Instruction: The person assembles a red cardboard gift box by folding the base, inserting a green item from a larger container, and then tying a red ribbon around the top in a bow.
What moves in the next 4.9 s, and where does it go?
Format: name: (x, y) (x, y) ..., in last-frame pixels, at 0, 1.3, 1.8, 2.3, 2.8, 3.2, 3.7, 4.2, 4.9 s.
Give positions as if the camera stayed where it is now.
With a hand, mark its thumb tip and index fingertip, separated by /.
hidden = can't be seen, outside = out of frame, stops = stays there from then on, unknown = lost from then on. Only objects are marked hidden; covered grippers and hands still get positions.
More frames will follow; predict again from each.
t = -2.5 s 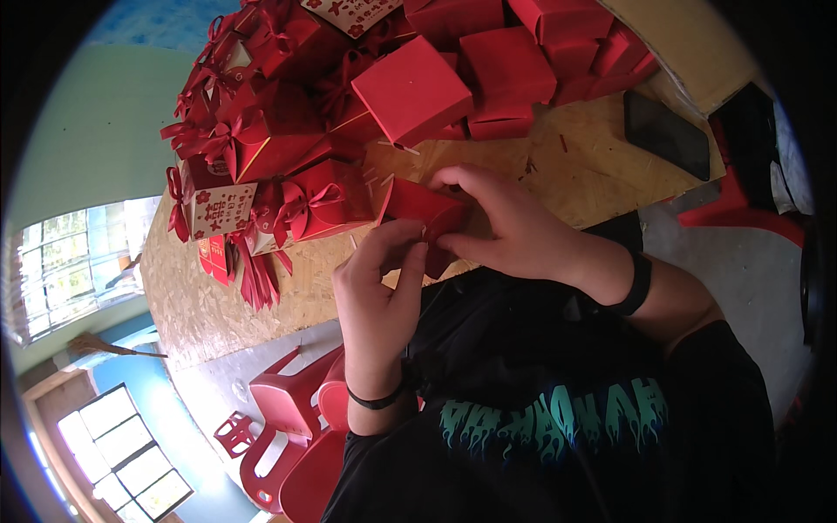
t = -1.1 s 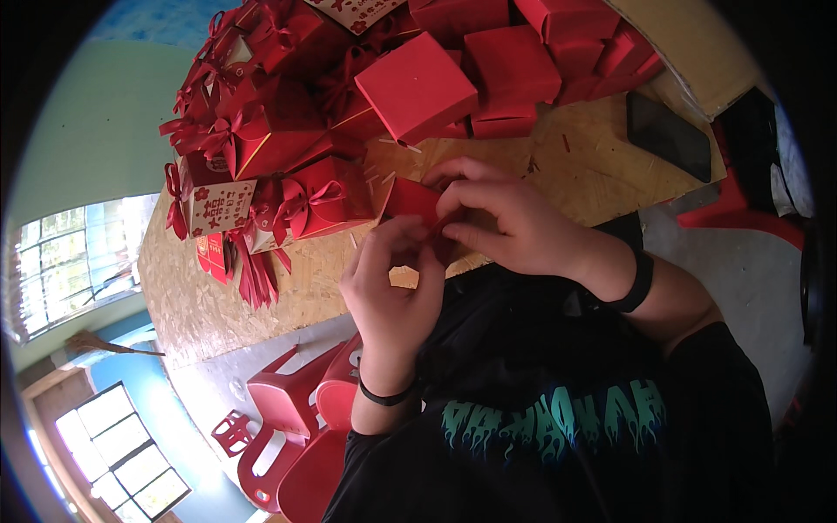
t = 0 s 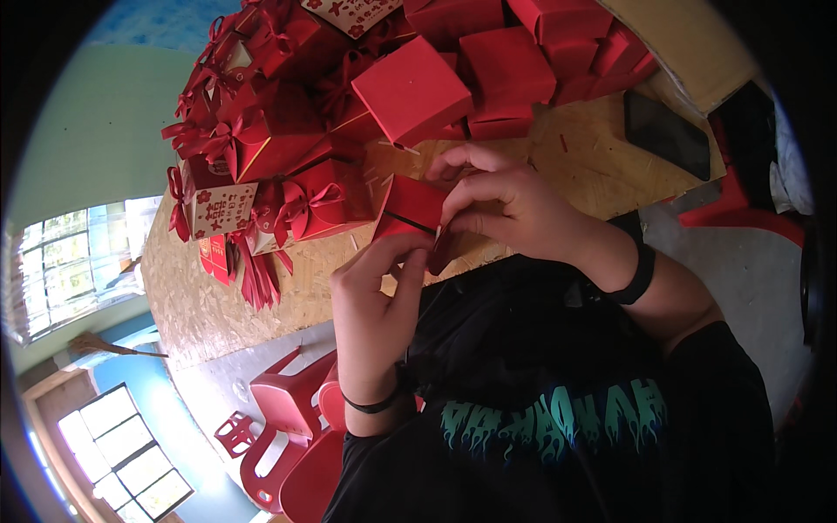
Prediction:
red satin ribbon strip: hidden hidden hidden hidden hidden hidden (245, 276) (215, 291) (444, 334)
left hand: (421, 255)/(420, 247) (413, 250)/(410, 233) (321, 261)/(325, 248) (325, 251)/(323, 243) (262, 284)/(251, 285) (272, 289)/(262, 290) (247, 302)/(240, 298) (190, 363)/(197, 348) (492, 391)/(448, 363)
right hand: (453, 228)/(447, 217) (459, 231)/(456, 227) (463, 231)/(468, 217) (465, 232)/(471, 213) (474, 229)/(474, 210) (475, 227)/(475, 209) (475, 228)/(474, 210) (474, 228)/(469, 203) (496, 381)/(436, 324)

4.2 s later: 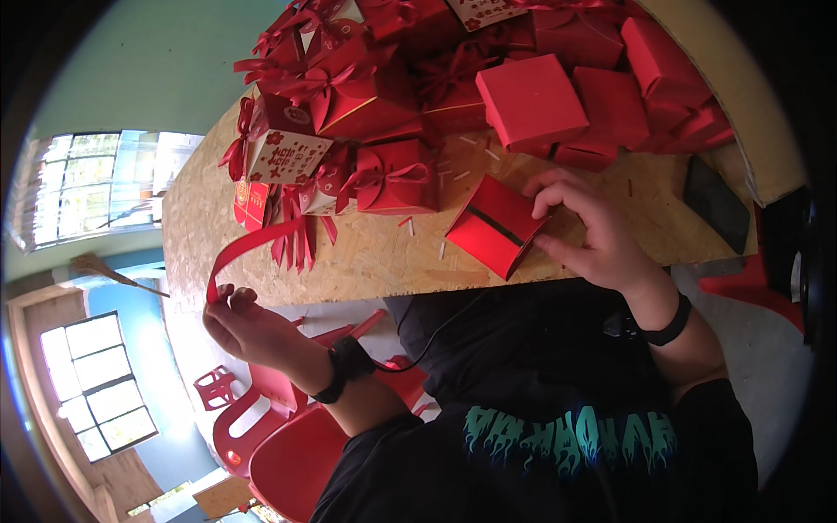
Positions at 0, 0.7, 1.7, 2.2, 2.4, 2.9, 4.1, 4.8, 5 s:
red satin ribbon strip: (251, 241) (513, 338) (520, 295) (518, 299) (519, 296) (522, 293) (505, 317) (518, 335) (519, 330)
left hand: (205, 310)/(216, 296) (539, 401)/(508, 367) (505, 332)/(504, 327) (503, 338)/(501, 335) (498, 338)/(496, 336) (494, 337)/(496, 332) (443, 333)/(425, 327) (478, 337)/(467, 334) (477, 331)/(471, 327)
right hand: (540, 245)/(542, 220) (549, 392)/(520, 326) (541, 337)/(537, 323) (542, 342)/(546, 332) (545, 341)/(555, 327) (549, 343)/(569, 321) (574, 262)/(571, 258) (572, 268)/(551, 265) (574, 266)/(562, 255)

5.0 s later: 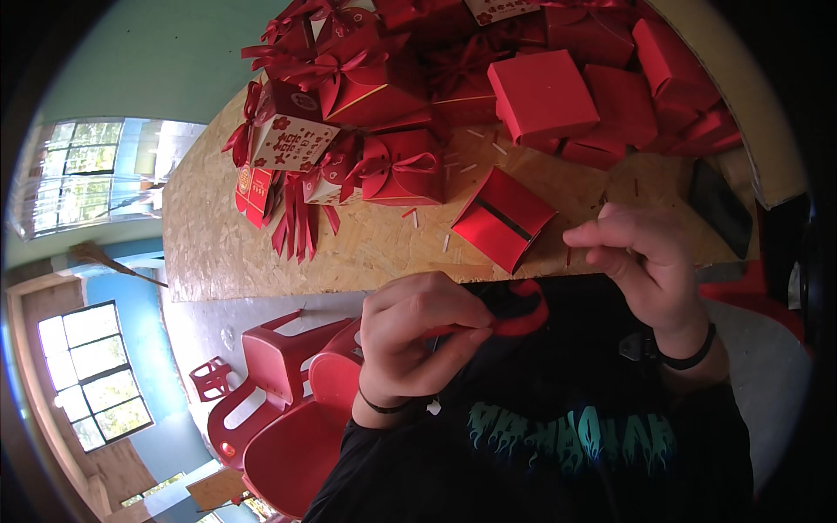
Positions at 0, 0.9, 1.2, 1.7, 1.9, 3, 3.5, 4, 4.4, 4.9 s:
red satin ribbon strip: (526, 323) (571, 334) (585, 337) (576, 361) (579, 351) (591, 339) (580, 345) (570, 341) (586, 346) (564, 343)
left hand: (482, 323)/(477, 318) (536, 326)/(547, 287) (508, 327)/(523, 296) (531, 347)/(525, 322) (525, 349)/(518, 326) (510, 330)/(530, 318) (515, 349)/(530, 323) (519, 343)/(538, 325) (503, 344)/(524, 324) (523, 351)/(525, 326)
right hand: (582, 260)/(571, 248) (554, 344)/(517, 224) (561, 379)/(508, 254) (545, 385)/(477, 297) (546, 387)/(474, 304) (558, 375)/(493, 274) (551, 382)/(481, 274) (542, 379)/(478, 272) (556, 381)/(482, 274) (541, 374)/(466, 270)

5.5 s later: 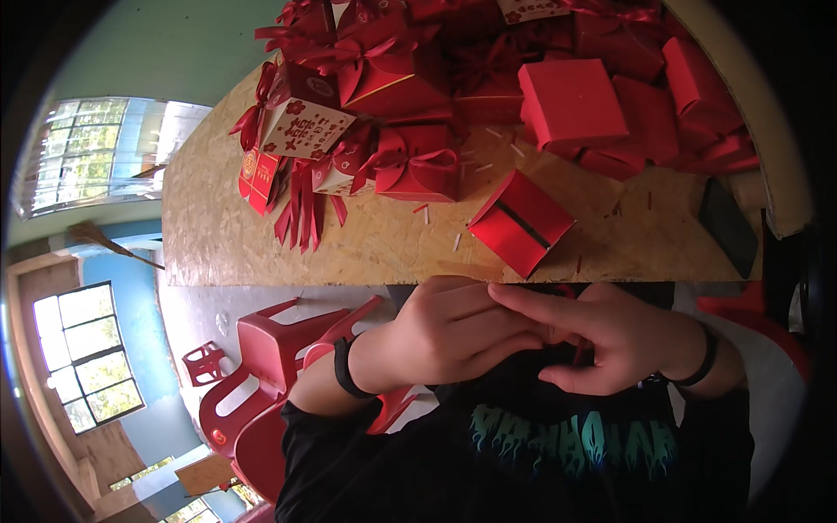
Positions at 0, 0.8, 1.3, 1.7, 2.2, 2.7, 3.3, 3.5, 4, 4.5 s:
red satin ribbon strip: (575, 348) (612, 325) (573, 330) (578, 336) (567, 318) (556, 300) (517, 299) (539, 303) (506, 273) (522, 259)
left hand: (523, 342)/(538, 326) (416, 258)/(434, 238) (498, 309)/(503, 283) (519, 313)/(509, 273) (513, 291)/(507, 262) (558, 335)/(550, 294) (518, 304)/(504, 289) (535, 310)/(532, 298) (433, 272)/(423, 269) (405, 269)/(398, 265)
right hand: (554, 376)/(492, 277) (579, 363)/(527, 276) (561, 363)/(503, 261) (562, 369)/(510, 274) (562, 363)/(513, 267) (555, 318)/(532, 250) (547, 310)/(536, 274) (544, 313)/(534, 281) (573, 298)/(582, 272) (612, 259)/(624, 207)

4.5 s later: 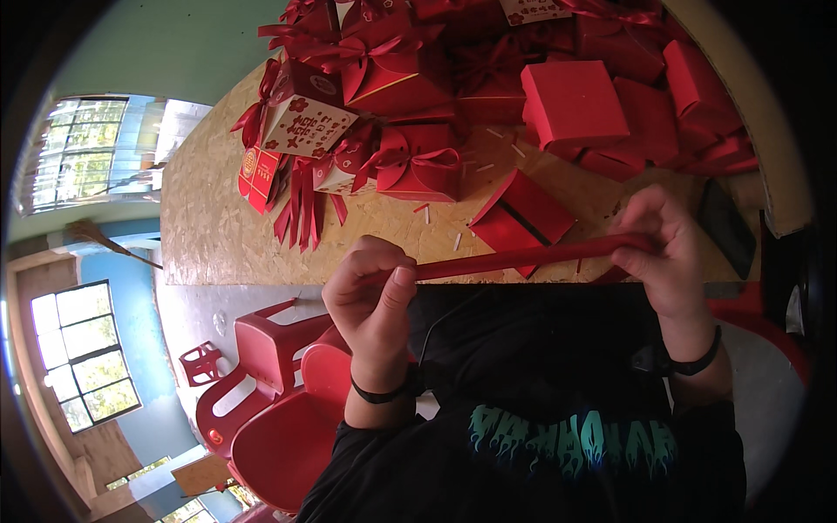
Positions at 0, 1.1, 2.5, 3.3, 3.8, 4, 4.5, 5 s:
red satin ribbon strip: (523, 258) (573, 268) (582, 219) (588, 214) (545, 214) (535, 210) (532, 215) (547, 206)
left hand: (406, 268)/(399, 263) (514, 263)/(502, 221) (526, 234)/(529, 193) (519, 226)/(524, 202) (405, 224)/(391, 193) (368, 226)/(355, 197) (348, 231)/(339, 206) (329, 244)/(323, 217)
right hand: (612, 259)/(624, 207) (592, 273)/(583, 257) (590, 214)/(585, 198) (568, 218)/(561, 192) (588, 206)/(581, 175) (613, 195)/(612, 172) (610, 235)/(606, 185) (708, 211)/(701, 161)

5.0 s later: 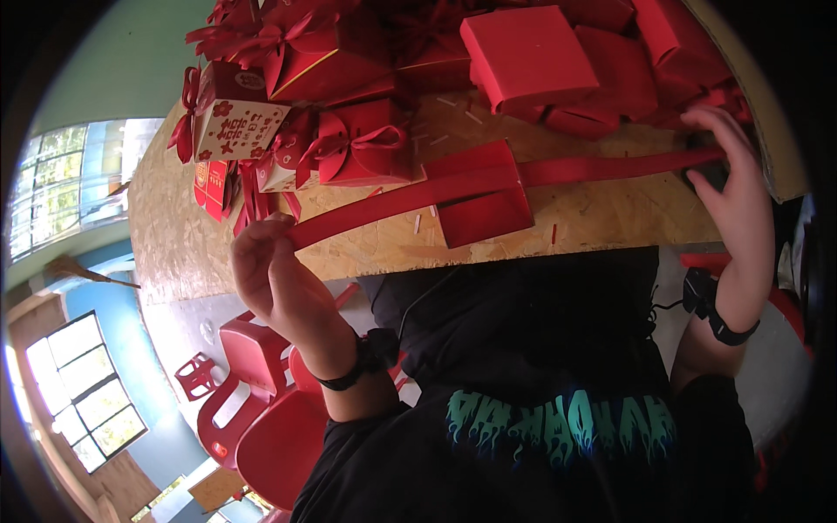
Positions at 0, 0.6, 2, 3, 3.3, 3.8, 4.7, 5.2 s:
small red cardboard gift box with open flaps: (479, 195) (479, 195) (462, 198) (471, 197) (471, 197) (470, 212) stops
red satin ribbon strip: (507, 177) (546, 150) (476, 206) (416, 200) (411, 202) (410, 212) (422, 207) (422, 205)
left hand: (278, 248)/(267, 221) (421, 278)/(388, 248) (419, 226)/(401, 178) (370, 194)/(367, 178) (340, 204)/(340, 188) (337, 219)/(335, 201) (328, 218)/(326, 201) (288, 232)/(283, 216)
right hand: (694, 168)/(682, 115) (462, 296)/(444, 271) (473, 217)/(460, 195) (480, 214)/(464, 188) (477, 220)/(458, 187) (455, 232)/(418, 193) (437, 243)/(422, 159) (440, 251)/(419, 152)

